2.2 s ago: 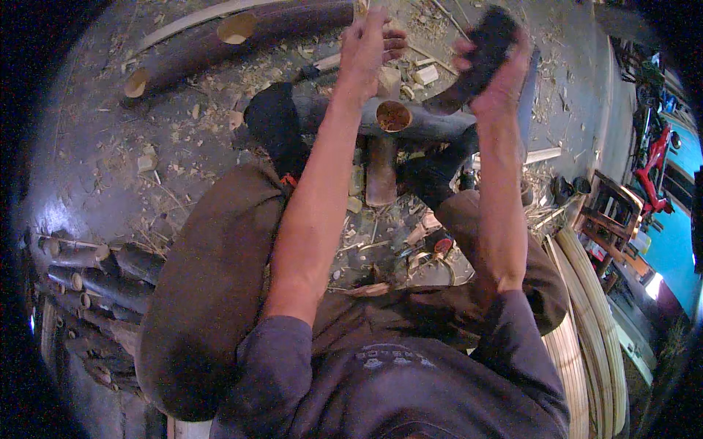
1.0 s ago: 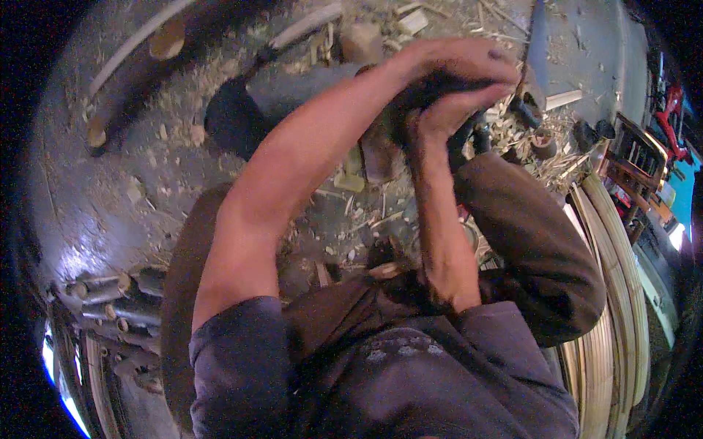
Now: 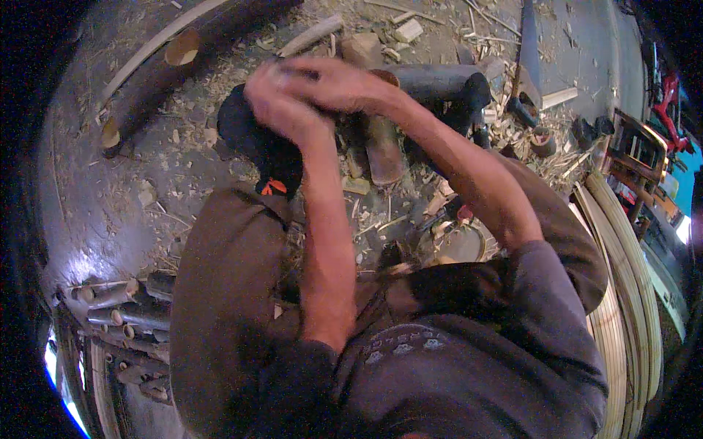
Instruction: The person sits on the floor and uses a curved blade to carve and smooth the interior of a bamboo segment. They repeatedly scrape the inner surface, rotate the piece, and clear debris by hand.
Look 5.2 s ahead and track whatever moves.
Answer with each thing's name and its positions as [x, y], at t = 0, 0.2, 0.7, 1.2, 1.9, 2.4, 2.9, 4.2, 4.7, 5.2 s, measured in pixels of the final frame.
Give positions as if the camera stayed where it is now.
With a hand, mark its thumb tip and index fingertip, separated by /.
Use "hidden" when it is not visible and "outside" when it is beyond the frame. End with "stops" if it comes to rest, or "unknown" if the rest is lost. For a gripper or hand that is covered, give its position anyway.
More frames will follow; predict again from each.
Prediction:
curved carving knife with black handle: [321, 101] [361, 43] [329, 86] [419, 75] [345, 74] [350, 42] [401, 63] [406, 114] [405, 106] [411, 97]
left hand: [264, 67]/[280, 57] outside [272, 42]/[287, 33] [481, 43]/[480, 43] [275, 14]/[281, 18] outside [456, 20]/[455, 23] [433, 137]/[399, 110] [415, 95]/[409, 103] [434, 105]/[406, 116]
right hand: [288, 69]/[285, 60] outside [292, 52]/[289, 51] [476, 49]/[458, 32] [299, 20]/[286, 38] outside/[352, 0] [460, 30]/[434, 19] [379, 147]/[426, 106] [398, 140]/[413, 99] [387, 133]/[402, 103]

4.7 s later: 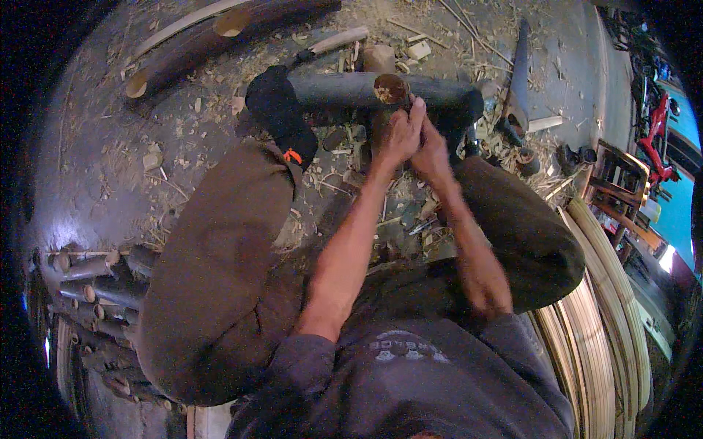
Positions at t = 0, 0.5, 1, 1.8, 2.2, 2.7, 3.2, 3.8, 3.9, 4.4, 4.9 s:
curved carving knife with black handle: [412, 108] [417, 102] [430, 99] [409, 118] [397, 130] [349, 89] [350, 193] [330, 186] [332, 191] [350, 215] [545, 166]
left hand: [421, 98]/[413, 109] [436, 108]/[410, 119] [432, 78]/[427, 101] [383, 100]/[353, 110] [398, 102]/[377, 119] [383, 41]/[355, 36] [346, 107]/[348, 64] [341, 101]/[344, 63] [344, 101]/[347, 64] [357, 104]/[358, 69] [347, 103]/[350, 66]
right hand: [404, 135]/[419, 102] [394, 129]/[409, 107] [426, 117]/[424, 98] [358, 113]/[346, 101] [387, 146]/[382, 108] [358, 72]/[362, 73] [351, 217]/[353, 177] [353, 206]/[340, 180] [353, 208]/[341, 181] [360, 232]/[353, 194] [583, 193]/[600, 138]

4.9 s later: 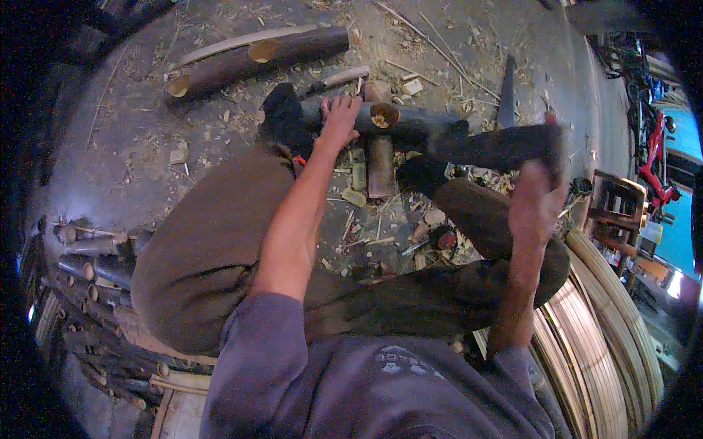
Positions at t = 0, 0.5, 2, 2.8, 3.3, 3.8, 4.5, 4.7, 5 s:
curved carving knife with black handle: [500, 148] [405, 67] [389, 95] [413, 100] [397, 93] [357, 109] [420, 115] [416, 121] [383, 94]
left hand: [355, 133]/[359, 101] [365, 43]/[382, 49] [386, 48]/[393, 54] [439, 57]/[441, 66] [434, 55]/[431, 61] [338, 72]/[331, 66] [465, 98]/[463, 98] [464, 109]/[459, 111] [383, 42]/[378, 47]
right hand: [532, 158]/[548, 122] [414, 39]/[388, 57] [377, 48]/[379, 53] [438, 66]/[430, 66] [433, 60]/[424, 60] [336, 89]/[334, 83] [450, 93]/[447, 92] [459, 110]/[439, 97] [388, 53]/[370, 60]

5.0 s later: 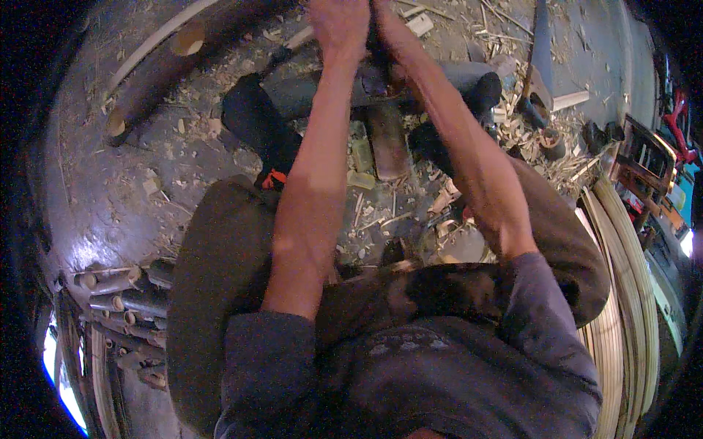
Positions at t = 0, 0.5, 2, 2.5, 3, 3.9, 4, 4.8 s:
curved carving knife with black handle: [376, 46] [357, 43] [401, 114] [444, 94] [420, 98] [409, 119] [379, 114] [359, 121]
left hand: outside outside [425, 128]/[395, 118] [424, 70]/[435, 89] [447, 96]/[427, 116] [412, 97]/[393, 114] [397, 100]/[370, 116] [369, 88]/[344, 107]
right hand: outside outside [368, 138]/[413, 107] [435, 113]/[434, 71] [413, 133]/[429, 92] [402, 144]/[392, 101] [371, 144]/[370, 101] [340, 135]/[364, 82]

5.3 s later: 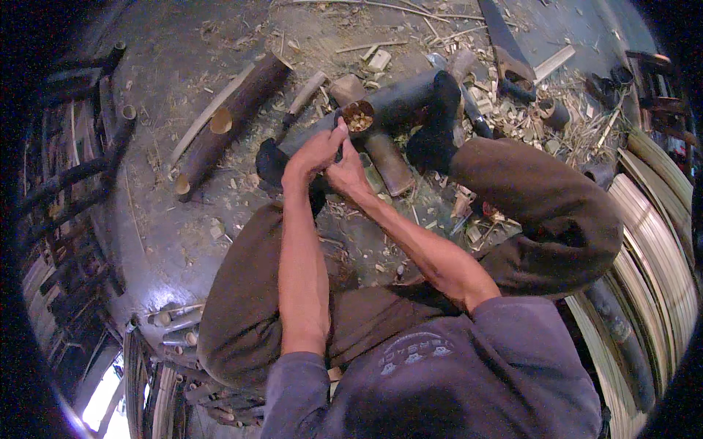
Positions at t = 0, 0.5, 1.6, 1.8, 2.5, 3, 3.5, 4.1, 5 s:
curved carving knife with black handle: [339, 149] [347, 128] [335, 119] [362, 138] [359, 146] [341, 114] [368, 189] [370, 204] [370, 204]
left hand: [347, 127]/[338, 143] [372, 124]/[352, 131] [325, 99]/[310, 95] [331, 113]/[318, 91] [339, 153]/[320, 117] [330, 139]/[320, 122] [336, 148]/[317, 115] [333, 142]/[319, 106] [345, 147]/[326, 111]
right hand: [319, 157]/[344, 117] [332, 135]/[351, 110] [320, 111]/[340, 109] [346, 138]/[371, 116] [358, 168]/[350, 129] [327, 104]/[354, 103] [367, 209]/[369, 172] [433, 211]/[436, 148] [505, 145]/[507, 140]

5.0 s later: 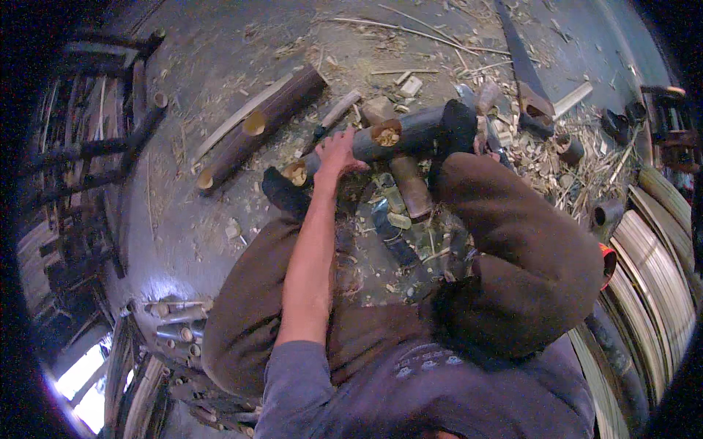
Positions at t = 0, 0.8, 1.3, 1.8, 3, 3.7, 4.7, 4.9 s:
chisel with pale wooden handle: [334, 115] [286, 91] [422, 111] [422, 137] [422, 127] [404, 127] [415, 112] [411, 106]
curved wooden club mallet: [487, 103] hidden [662, 260] [522, 209] [466, 121] [426, 138] [485, 79] [426, 103]
left hand: [367, 167]/[352, 131] [275, 69]/[280, 69] [453, 98]/[444, 92] [449, 134]/[441, 127] [450, 124]/[437, 113] [429, 123]/[419, 110] [445, 109]/[432, 96] [437, 98]/[426, 91]
right hand: [519, 177]/[521, 172] [668, 217]/[667, 198] [642, 281]/[622, 259] [533, 258]/[536, 233] [489, 177]/[521, 141] [456, 188]/[487, 155] [482, 149]/[522, 117] [452, 156]/[478, 114]

